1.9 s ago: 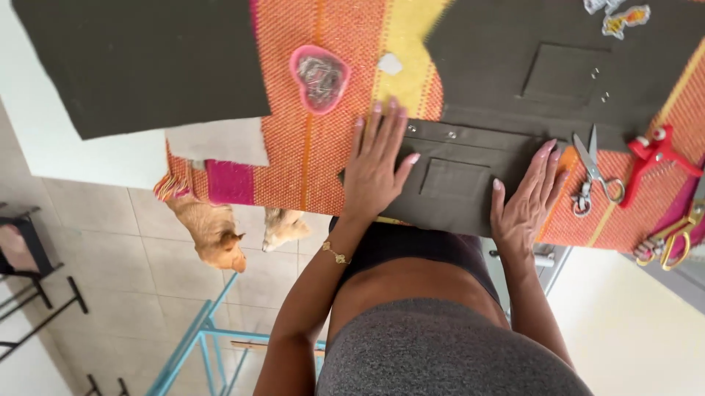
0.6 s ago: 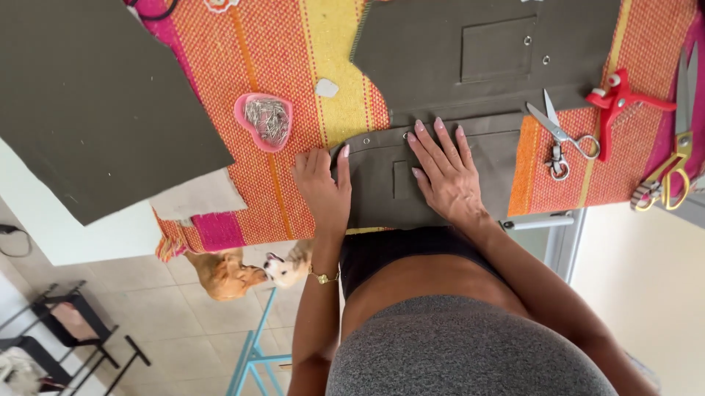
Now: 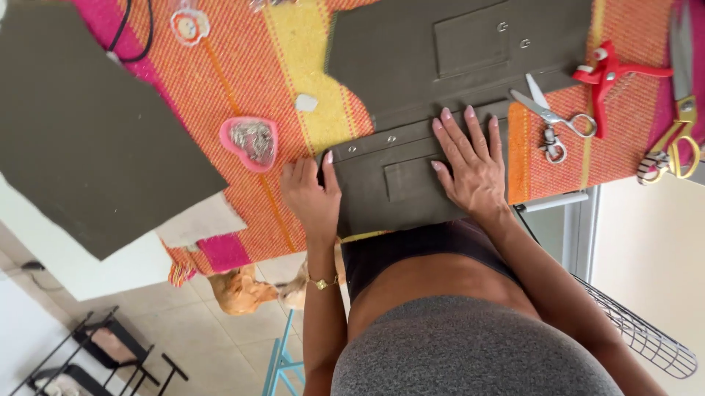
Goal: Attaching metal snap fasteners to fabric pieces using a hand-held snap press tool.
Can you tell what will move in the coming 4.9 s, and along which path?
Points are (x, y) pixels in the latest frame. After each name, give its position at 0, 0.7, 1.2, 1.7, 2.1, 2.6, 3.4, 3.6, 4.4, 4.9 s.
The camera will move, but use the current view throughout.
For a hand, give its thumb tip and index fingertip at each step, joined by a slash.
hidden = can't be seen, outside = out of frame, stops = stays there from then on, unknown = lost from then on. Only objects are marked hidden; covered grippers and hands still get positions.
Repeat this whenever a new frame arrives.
small metal snap ring: (524, 43) (522, 39) hidden hidden hidden (462, 154) hidden hidden hidden hidden
left hand: (330, 154)/(321, 177) (419, 180)/(434, 173) (361, 149)/(366, 132) (350, 153)/(348, 136) (433, 206)/(448, 200) (389, 191)/(363, 161) (401, 186)/(386, 149) (403, 183)/(390, 148) (407, 184)/(403, 147) (429, 173)/(432, 139)
right hand: (432, 161)/(434, 120) (519, 52)/(533, 34) (533, 32)/(538, 38) (551, 32)/(553, 33) (501, 100)/(513, 90) (466, 156)/(469, 149) (435, 178)/(399, 150) (433, 178)/(397, 151) (448, 165)/(426, 145) (444, 132)/(444, 132)

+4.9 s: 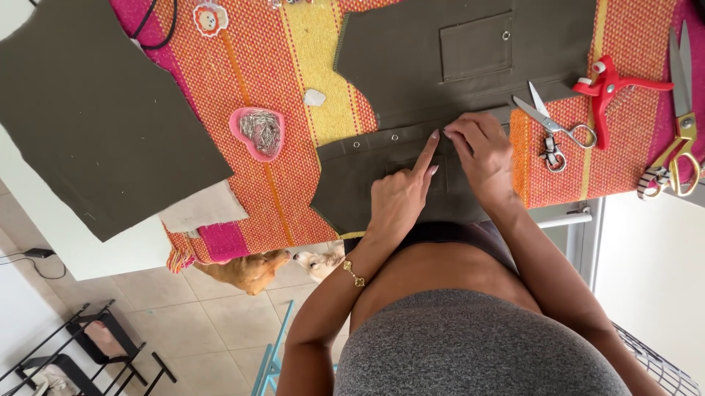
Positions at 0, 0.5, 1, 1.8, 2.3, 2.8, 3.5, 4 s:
left hand: (431, 170)/(436, 136) (419, 178)/(434, 153) (419, 178)/(434, 153) (418, 179)/(435, 154) (416, 180)/(434, 154) (416, 181)/(435, 154) (364, 151)/(360, 132) (317, 170)/(299, 157)
right hand: (448, 129)/(448, 129) (432, 131)/(436, 130) (434, 131)/(436, 128) (437, 138)/(439, 134) (438, 131)/(441, 128) (437, 132)/(439, 129) (443, 130)/(445, 123) (431, 129)/(434, 124)

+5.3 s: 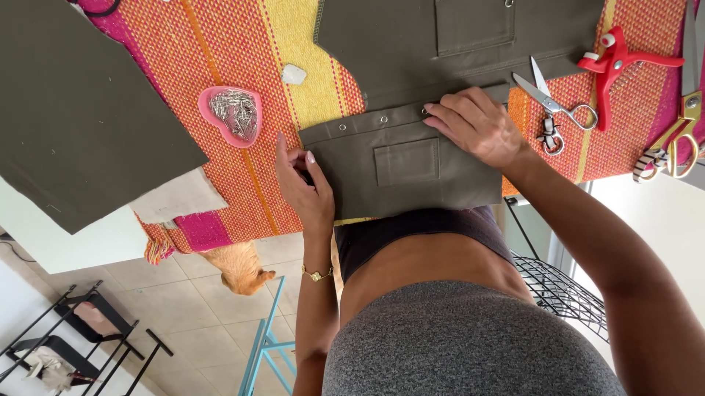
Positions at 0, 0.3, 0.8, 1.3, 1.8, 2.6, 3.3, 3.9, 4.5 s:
left hand: (306, 154)/(281, 137) (305, 159)/(281, 142) (335, 155)/(309, 135) (336, 155)/(308, 135) (336, 155)/(307, 135) (313, 176)/(291, 158) stops
right hand: (426, 113)/(435, 108) (452, 107)/(464, 100) (420, 114)/(446, 113) (428, 110)/(442, 117) (427, 110)/(440, 113) (438, 150)/(431, 122) (438, 143)/(430, 115) (430, 150)/(419, 126) (435, 141)/(423, 114)

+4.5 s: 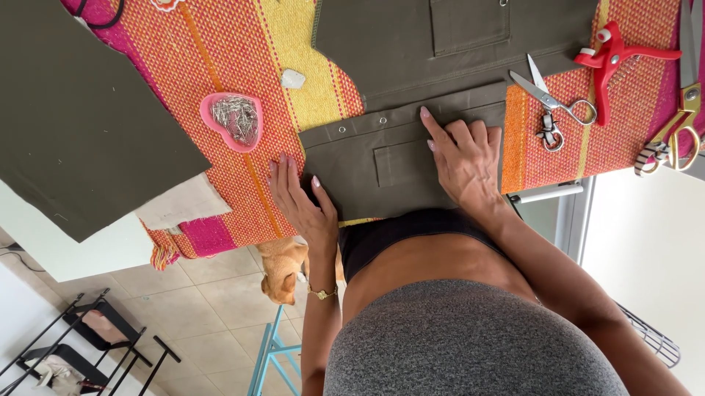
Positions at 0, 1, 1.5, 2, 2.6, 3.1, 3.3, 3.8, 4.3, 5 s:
olive fabric panel with pocket and snap placket: (403, 160) (418, 161) (412, 160) (408, 160) (406, 160) (418, 162) (418, 162) (421, 162) (420, 162) (428, 174)
left hand: (314, 178)/(293, 160) (412, 119)/(405, 117) (398, 117)/(383, 117) (304, 143)/(297, 134) (325, 163)/(306, 153) (420, 127)/(414, 106) (425, 121)/(419, 113) (431, 118)/(422, 114) (434, 118)/(420, 115) (426, 126)/(422, 131)
right hand: (433, 140)/(421, 114) (446, 148)/(426, 115) (442, 144)/(424, 115) (452, 121)/(442, 110) (426, 118)/(431, 104) (434, 117)/(430, 108) (433, 116)/(433, 108) (434, 111)/(435, 103) (434, 114)/(438, 106) (435, 121)/(437, 121)

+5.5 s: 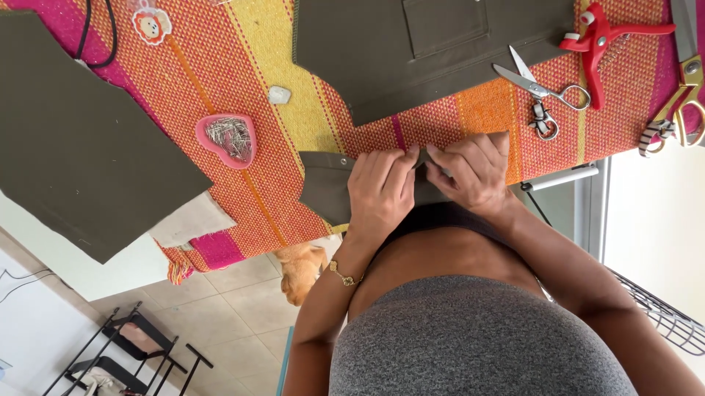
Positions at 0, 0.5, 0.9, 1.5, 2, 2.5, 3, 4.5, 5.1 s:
olive fabric panel with pocket and snap placket: (422, 184) (446, 158) (451, 169) (443, 178) (445, 179) (445, 172) (432, 176) (409, 192) (438, 194)
left hand: (413, 153)/(418, 154) (424, 188)/(427, 199) (437, 223)/(444, 226) (436, 244)/(451, 239) (434, 216)/(445, 220) (417, 234)/(419, 231) (402, 240)/(405, 240) (405, 272)/(408, 276) (432, 265)/(434, 266)
right hand: (430, 155)/(434, 153) (434, 192)/(443, 183) (451, 224)/(456, 209) (440, 228)/(452, 214) (438, 214)/(438, 204) (444, 228)/(433, 233) (429, 245)/(432, 256) (433, 274)/(437, 286) (427, 261)/(434, 269)

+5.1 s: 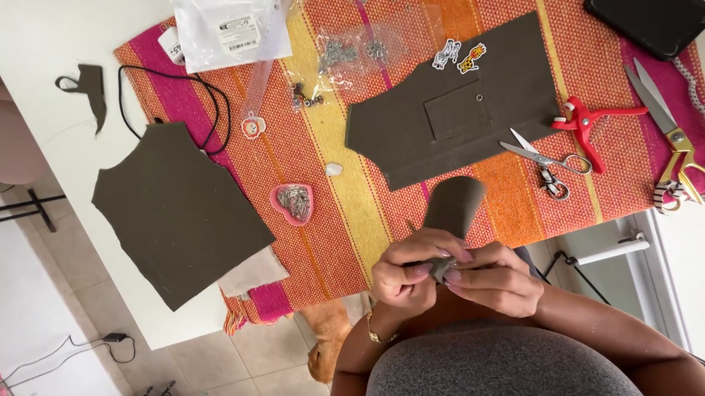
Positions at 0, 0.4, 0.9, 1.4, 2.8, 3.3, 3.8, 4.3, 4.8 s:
olive fabric panel with pocket and snap placket: (448, 220) (448, 232) (445, 264) (434, 273) (438, 287) (442, 280) (445, 285) (445, 295) (446, 298)
small silver scissors: (541, 160) (541, 160) (541, 160) (552, 164) (471, 252) (465, 266) (473, 270) (466, 256) (467, 260)
left hand: (443, 265)/(446, 270) (427, 238)/(410, 249) (403, 216)/(387, 222) (408, 230)/(399, 234) (414, 247)/(402, 242) (410, 250)/(400, 249) (411, 234)/(403, 236) (397, 257)/(407, 242) (409, 252)/(409, 247)
right hand: (447, 283)/(454, 290) (454, 282)/(434, 263) (531, 214)/(523, 213) (556, 193)/(579, 163) (483, 274)/(471, 262) (471, 293)/(460, 271) (475, 298)/(490, 292) (474, 281)/(474, 267) (471, 285)/(474, 265)

